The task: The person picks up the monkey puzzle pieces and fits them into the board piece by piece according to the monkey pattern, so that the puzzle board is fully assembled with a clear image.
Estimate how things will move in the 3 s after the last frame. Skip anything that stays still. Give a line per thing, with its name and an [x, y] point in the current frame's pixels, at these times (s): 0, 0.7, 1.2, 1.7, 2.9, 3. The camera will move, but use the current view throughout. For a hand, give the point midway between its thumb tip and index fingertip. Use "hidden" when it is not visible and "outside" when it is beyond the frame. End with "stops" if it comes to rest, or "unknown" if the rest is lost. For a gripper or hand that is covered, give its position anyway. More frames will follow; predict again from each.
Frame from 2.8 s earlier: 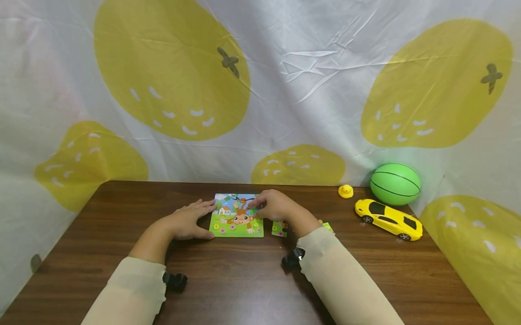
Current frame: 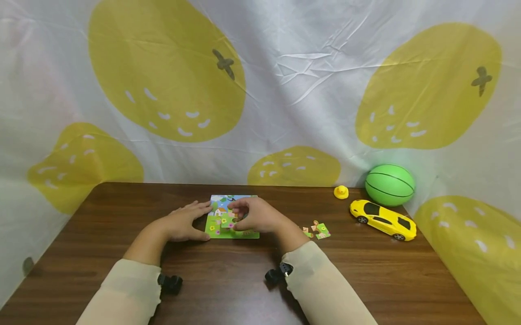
green corner puzzle piece with two flowers: [228, 219] [217, 223] stops
right hand: [235, 215] [224, 219] stops

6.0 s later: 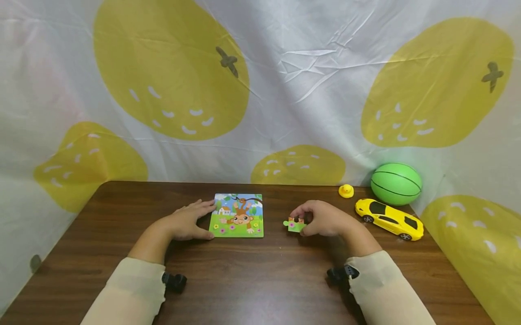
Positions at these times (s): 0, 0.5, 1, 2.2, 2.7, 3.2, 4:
green edge puzzle piece with pink flower: [295, 225] [269, 220] [242, 222] [236, 226] stops
right hand: [297, 222] [274, 218] [248, 219] [241, 223] [240, 223] [239, 223] [243, 216]

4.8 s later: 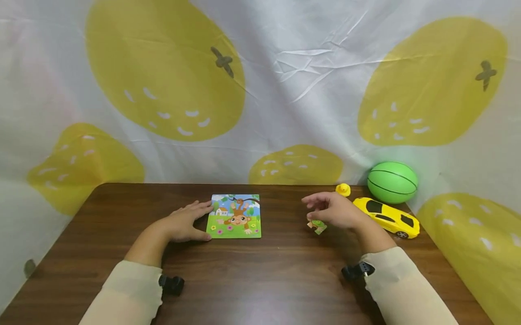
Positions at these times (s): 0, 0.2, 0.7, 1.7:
right hand: [306, 207] [312, 208] [315, 218] [313, 220]

